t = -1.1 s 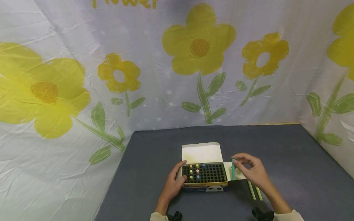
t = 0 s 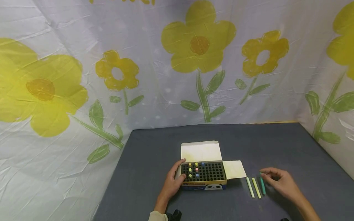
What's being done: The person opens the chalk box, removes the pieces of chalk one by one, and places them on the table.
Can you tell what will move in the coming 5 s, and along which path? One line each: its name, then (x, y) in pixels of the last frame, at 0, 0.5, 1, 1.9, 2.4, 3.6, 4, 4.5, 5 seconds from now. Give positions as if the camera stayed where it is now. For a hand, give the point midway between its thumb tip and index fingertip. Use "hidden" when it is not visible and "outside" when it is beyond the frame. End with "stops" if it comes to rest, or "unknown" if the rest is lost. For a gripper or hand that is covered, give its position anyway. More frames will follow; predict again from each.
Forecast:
right hand: (256, 173) (253, 177) (252, 178) (249, 165) (230, 163) (201, 164) stops

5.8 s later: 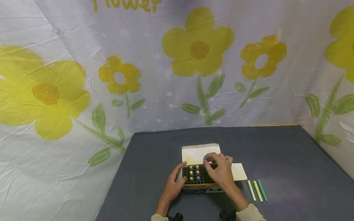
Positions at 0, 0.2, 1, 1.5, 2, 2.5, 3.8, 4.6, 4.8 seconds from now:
dark blue chalk stick: (205, 162) (206, 163) (222, 170) (242, 171) (261, 180) (267, 189) stops
right hand: (201, 160) (203, 159) (219, 160) (239, 161) (256, 168) (260, 178) (248, 167) (222, 163) (221, 164)

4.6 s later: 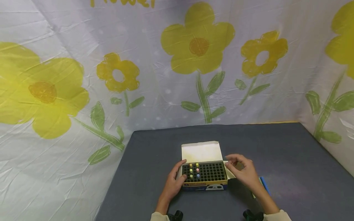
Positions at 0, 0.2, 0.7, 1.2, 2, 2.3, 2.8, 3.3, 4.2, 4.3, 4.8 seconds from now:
light blue chalk stick: (198, 176) (198, 176) (198, 176) (198, 176) (198, 176) (198, 176) (198, 176) (198, 175) (199, 172) (201, 171) (216, 172)
right hand: (222, 161) (221, 162) (218, 164) (210, 166) (197, 173) (195, 174) (194, 176) (193, 175) (195, 164) (197, 164) (211, 161)

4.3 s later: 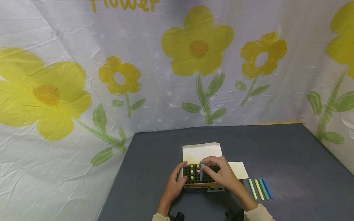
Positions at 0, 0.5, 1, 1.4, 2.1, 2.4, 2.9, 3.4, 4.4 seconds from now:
light blue chalk stick: (202, 173) (217, 173) (233, 175) (252, 176) (271, 184) (273, 187) stops
right hand: (198, 165) (212, 162) (227, 163) (246, 164) (263, 171) (263, 175) (263, 178) (261, 175) (232, 162)

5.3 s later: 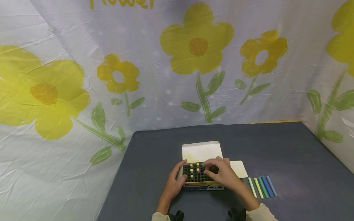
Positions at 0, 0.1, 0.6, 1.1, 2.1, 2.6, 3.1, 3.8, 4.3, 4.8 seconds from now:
pink chalk stick: (198, 169) (198, 169) (198, 169) (198, 170) (199, 166) (208, 166) (223, 167) (248, 171) (265, 177) (276, 183)
right hand: (200, 168) (198, 169) (194, 170) (193, 169) (194, 161) (204, 158) (219, 158) (243, 161) (258, 166) (266, 172)

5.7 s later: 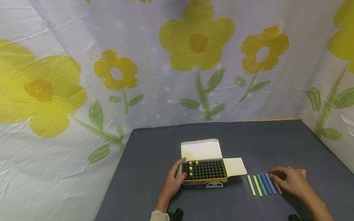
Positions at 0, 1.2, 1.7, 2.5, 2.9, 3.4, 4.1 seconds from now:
right hand: (265, 175) (234, 152) (214, 155) (196, 164) (194, 163) (193, 162) (192, 160)

